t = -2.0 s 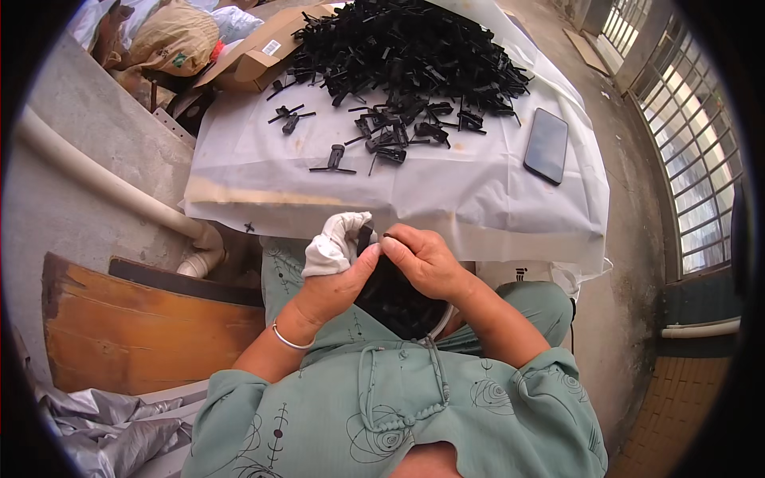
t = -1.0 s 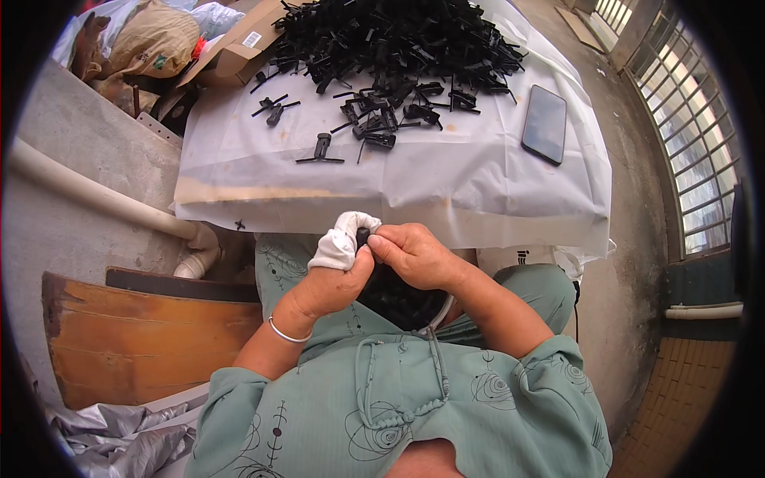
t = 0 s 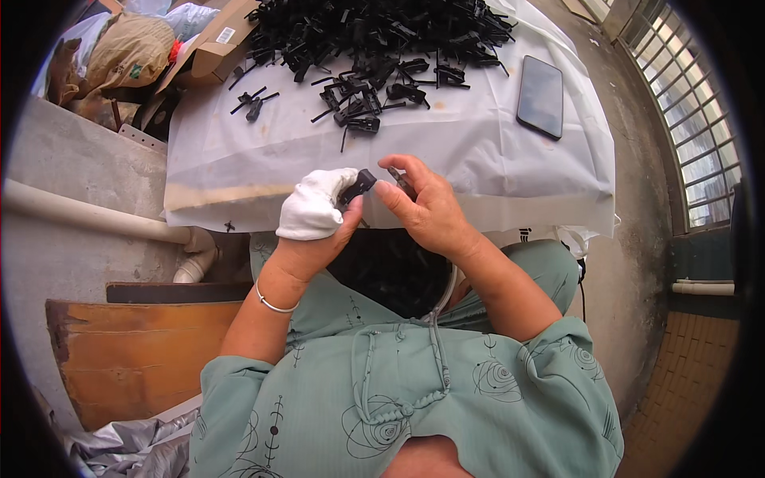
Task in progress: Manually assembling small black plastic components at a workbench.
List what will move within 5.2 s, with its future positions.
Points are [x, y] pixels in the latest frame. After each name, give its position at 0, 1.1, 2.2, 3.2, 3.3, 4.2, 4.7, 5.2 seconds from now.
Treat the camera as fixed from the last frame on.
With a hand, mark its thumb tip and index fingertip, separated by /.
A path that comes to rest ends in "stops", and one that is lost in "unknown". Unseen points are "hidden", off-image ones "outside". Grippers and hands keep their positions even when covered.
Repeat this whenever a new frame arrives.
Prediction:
small metal hand tool: [402, 182] hidden [384, 208] hidden hidden [396, 209] [410, 191] hidden
black plastic clip: [357, 185] [367, 211] [345, 201] [364, 214] [361, 219] hidden hidden hidden
black plastic clip: [363, 124] [363, 124] [363, 124] [363, 124] [363, 124] [363, 143] [386, 188] [381, 191]
left hand: [353, 196]/[351, 176] [368, 224]/[367, 197] [352, 212]/[345, 187] [369, 226]/[375, 203] [369, 228]/[372, 201] [361, 152]/[359, 135] [385, 205]/[384, 176] [383, 206]/[380, 179]
right hand: [382, 182]/[385, 176] [379, 218]/[387, 221] [377, 222]/[380, 223] [373, 218]/[378, 233] [371, 219]/[376, 232] [380, 214]/[392, 210] [391, 191]/[400, 197] [397, 192]/[402, 207]

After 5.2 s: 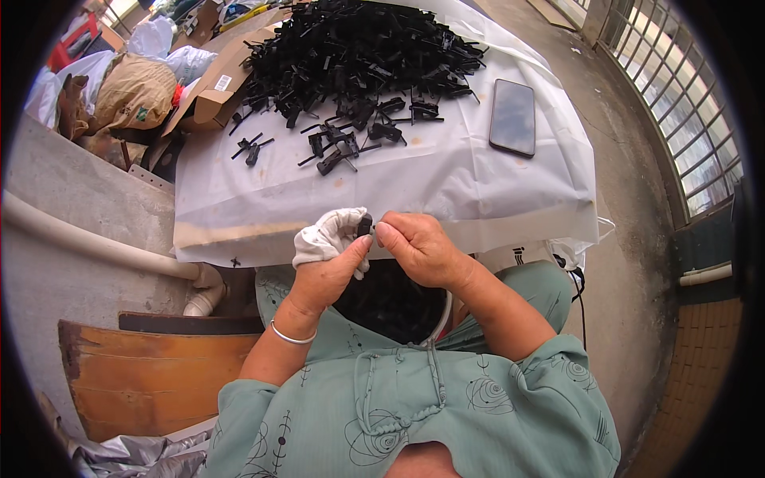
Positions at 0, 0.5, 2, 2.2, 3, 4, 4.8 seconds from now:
black plastic clip: [329, 163] [329, 163] [329, 163] [328, 165] [351, 224] [366, 235] [354, 237]
left hand: [368, 239]/[365, 215] [374, 240]/[366, 216] [339, 210]/[328, 187] [329, 175]/[318, 161] [359, 233]/[341, 209] [369, 244]/[366, 223] [358, 241]/[366, 217]
right hand: [380, 226]/[387, 239] [375, 228]/[378, 239] [374, 240]/[390, 251] [377, 232]/[390, 236] [370, 236]/[383, 243] [369, 238]/[381, 252] [373, 249]/[379, 241]

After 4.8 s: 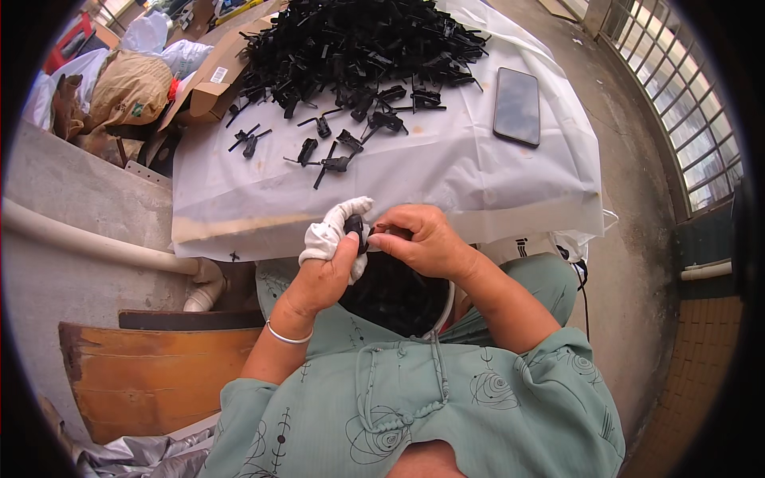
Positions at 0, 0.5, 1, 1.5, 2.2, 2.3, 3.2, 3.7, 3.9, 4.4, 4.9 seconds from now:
small metal hand tool: [392, 231] [392, 224] [393, 219] [393, 213] [400, 221] [397, 242] hidden hidden hidden [390, 230] hidden
black plastic clip: [336, 164] [336, 164] [336, 164] [336, 170] [367, 229] [366, 255] [368, 235] [366, 234] [360, 224] [360, 236] [361, 234]
left hand: [359, 233]/[367, 208] [367, 242]/[374, 223] [336, 187]/[329, 166] [330, 174]/[328, 156] [333, 204]/[349, 199] [346, 218]/[368, 222] [370, 240]/[366, 216] [369, 240]/[366, 216] [367, 233]/[359, 208] [364, 247]/[371, 220] [367, 244]/[371, 224]
right hand: [375, 241]/[380, 232] [369, 232]/[378, 247] [384, 207]/[395, 226] [378, 215]/[384, 206] [382, 228]/[375, 209] [379, 250]/[364, 233] [375, 232]/[389, 243] [371, 230]/[374, 246] [376, 228]/[380, 235] [372, 239]/[375, 229] [371, 233]/[375, 244]

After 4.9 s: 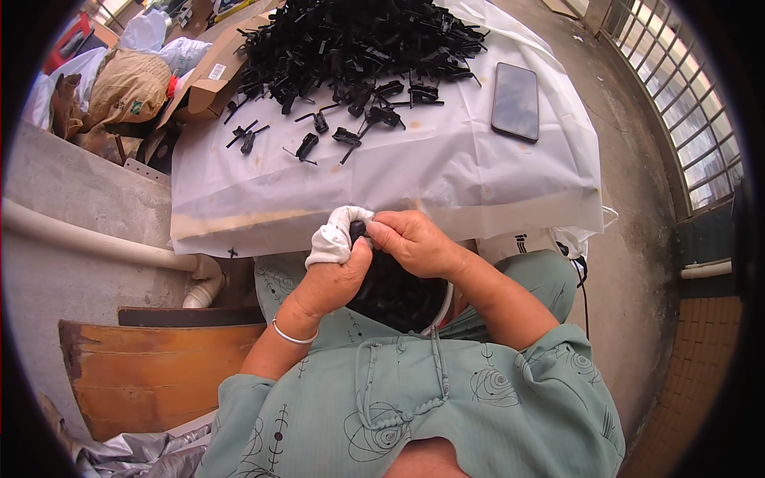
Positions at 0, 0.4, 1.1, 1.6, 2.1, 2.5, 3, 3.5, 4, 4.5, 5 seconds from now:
small metal hand tool: hidden hidden [378, 224] [385, 222] [391, 220] [395, 219] hidden hidden hidden hidden [405, 198]
black plastic clip: [306, 147] [306, 147] [359, 193] [367, 209] [364, 218] [339, 206] [359, 221] [359, 245] hidden hidden hidden
black plastic clip: [347, 137] [347, 137] [347, 137] [347, 137] [347, 137] [347, 137] [347, 137] [347, 137] [349, 137] [370, 193] [381, 221]
left hand: [364, 240]/[368, 219] [359, 234]/[353, 207] [354, 199]/[356, 179] [371, 225]/[370, 199] [371, 224]/[366, 199] [347, 211]/[347, 186] [365, 231]/[372, 214] [362, 251]/[361, 229] [353, 130]/[339, 134] [365, 202]/[368, 179] [383, 232]/[386, 205]
right hand: [368, 229]/[372, 240] [378, 221]/[387, 234] [360, 232]/[373, 221] [375, 213]/[385, 227] [372, 214]/[373, 231] [380, 229]/[382, 221] [373, 224]/[377, 233] [362, 237]/[373, 252] [376, 219]/[391, 231] [374, 218]/[379, 210] [384, 205]/[395, 203]

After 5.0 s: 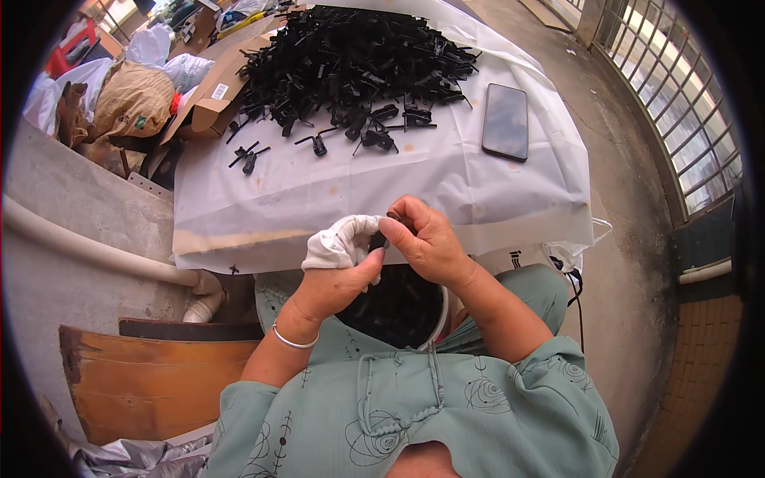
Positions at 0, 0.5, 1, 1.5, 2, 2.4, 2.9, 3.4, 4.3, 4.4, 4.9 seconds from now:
small metal hand tool: [399, 220] [395, 230] [391, 239] hidden hidden hidden [388, 244] [391, 241] [396, 235] [394, 233] hidden
black plastic clip: [377, 241] [371, 235] [341, 219] [359, 232] hidden hidden hidden hidden hidden hidden hidden
black plastic clip: [371, 139] [371, 139] [371, 139] [371, 139] [371, 139] [379, 143] [359, 202] [377, 220] [351, 216] [360, 227] [365, 230]
left hand: [379, 252]/[381, 226] [374, 244]/[372, 218] [353, 228]/[354, 203] [365, 241]/[373, 220] [350, 225]/[350, 199] [368, 151]/[380, 135] [365, 210]/[355, 182] [378, 235]/[376, 211] [352, 221]/[352, 191] [361, 234]/[367, 205] [367, 237]/[375, 218]
right hand: [380, 227]/[390, 225] [375, 233]/[378, 249] [377, 245]/[377, 236] [373, 239]/[380, 248] [380, 239]/[390, 250] [382, 232]/[393, 242] [365, 245]/[382, 238] [384, 228]/[387, 238] [380, 238]/[380, 232] [378, 238]/[381, 236] [373, 234]/[378, 247]

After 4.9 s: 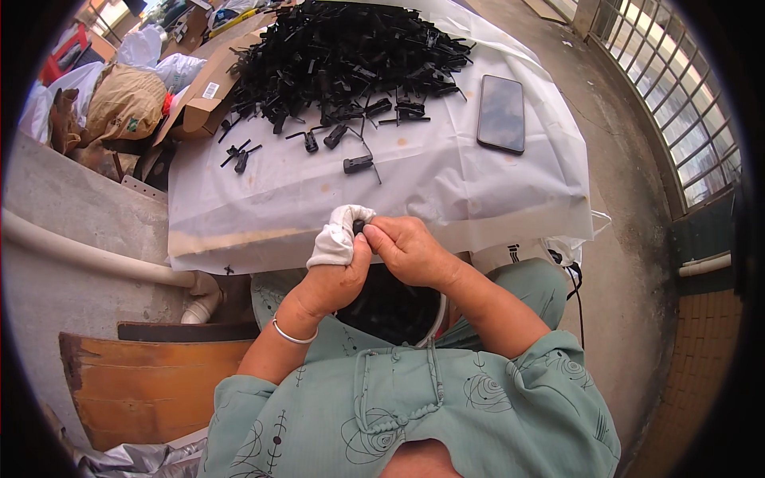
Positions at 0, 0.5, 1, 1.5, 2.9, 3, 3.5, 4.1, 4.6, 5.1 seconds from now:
small metal hand tool: hidden hidden hidden [398, 213] hidden hidden hidden hidden [390, 235] [392, 236]
black plastic clip: [357, 164] [357, 164] [360, 184] [358, 203] [366, 239] [364, 233] [361, 237] [361, 232] [345, 226] [355, 236]
left hand: [361, 235]/[369, 215] [349, 230]/[345, 207] [361, 194]/[357, 178] [355, 220]/[345, 204] [372, 244]/[367, 217] [368, 241]/[363, 215] [368, 241]/[364, 218] [367, 241]/[363, 217] [347, 230]/[345, 201] [356, 244]/[365, 214]
right hand: [367, 231]/[373, 244] [378, 222]/[388, 239] [386, 207]/[397, 200] [386, 209]/[400, 209] [371, 228]/[381, 240] [371, 224]/[381, 238] [369, 226]/[378, 238] [369, 230]/[379, 243] [377, 234]/[376, 227] [372, 243]/[376, 238]

